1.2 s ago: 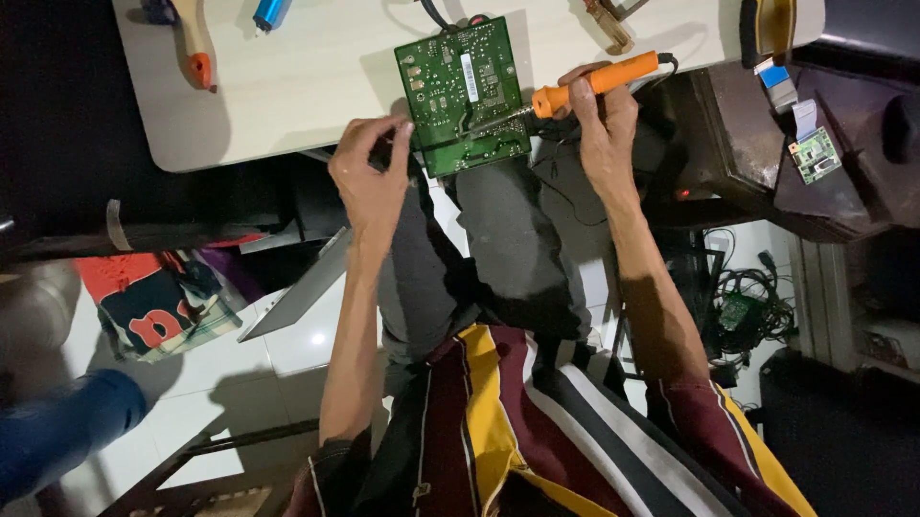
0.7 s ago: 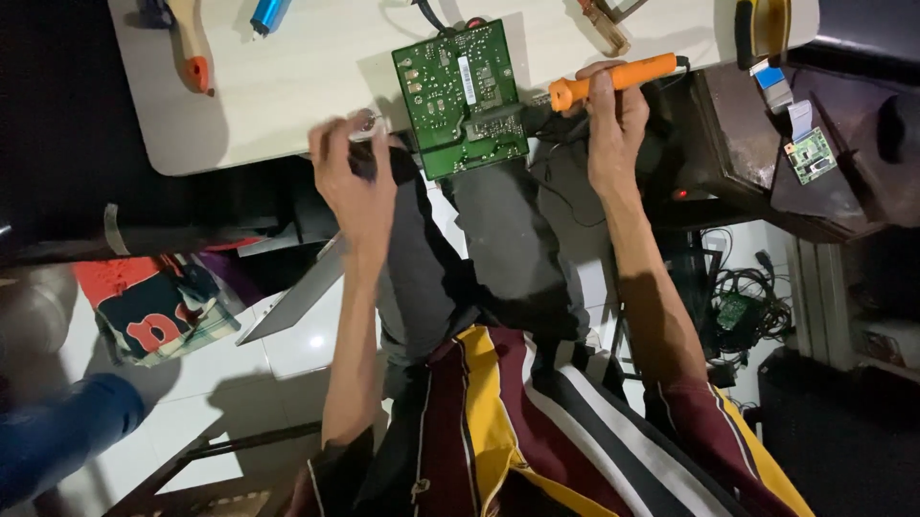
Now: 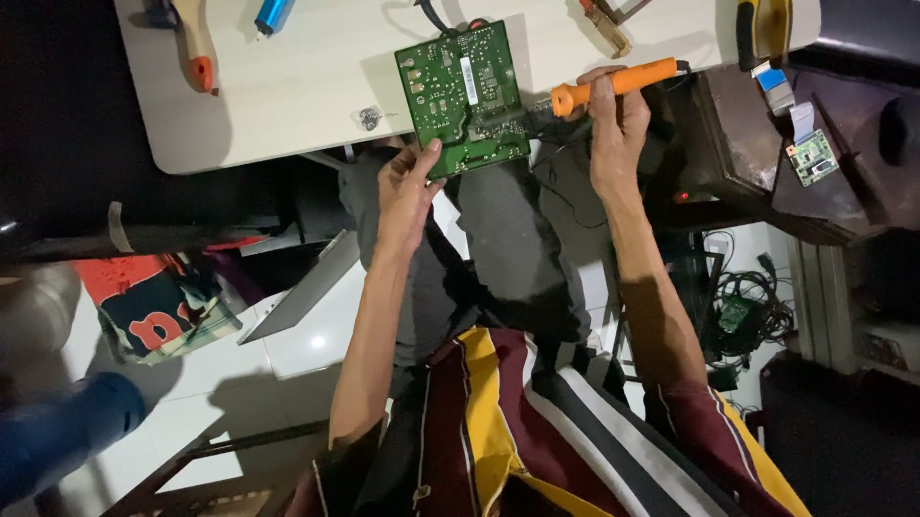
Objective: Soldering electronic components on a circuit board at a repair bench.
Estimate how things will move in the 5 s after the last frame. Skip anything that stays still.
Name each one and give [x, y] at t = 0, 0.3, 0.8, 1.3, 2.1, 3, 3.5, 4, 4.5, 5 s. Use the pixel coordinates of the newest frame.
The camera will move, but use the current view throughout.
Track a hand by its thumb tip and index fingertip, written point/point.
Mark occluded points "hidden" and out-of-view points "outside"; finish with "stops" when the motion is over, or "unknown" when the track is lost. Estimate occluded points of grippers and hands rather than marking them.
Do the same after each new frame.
orange soldering iron: [595, 89] [595, 89] [595, 88] [580, 92] [581, 93] [577, 94] [582, 92] [577, 92] [578, 92] [586, 88]
left hand: [437, 145]/[431, 155] [441, 142]/[432, 153] [443, 142]/[430, 146] [445, 140]/[417, 164] stops
right hand: [604, 84]/[580, 89] [604, 86]/[582, 92] [603, 84]/[580, 83] [584, 88]/[566, 104] [581, 88]/[562, 90] [580, 89]/[562, 88] [586, 88]/[568, 88] [580, 87]/[562, 91] [582, 88]/[564, 85] [592, 84]/[574, 82]

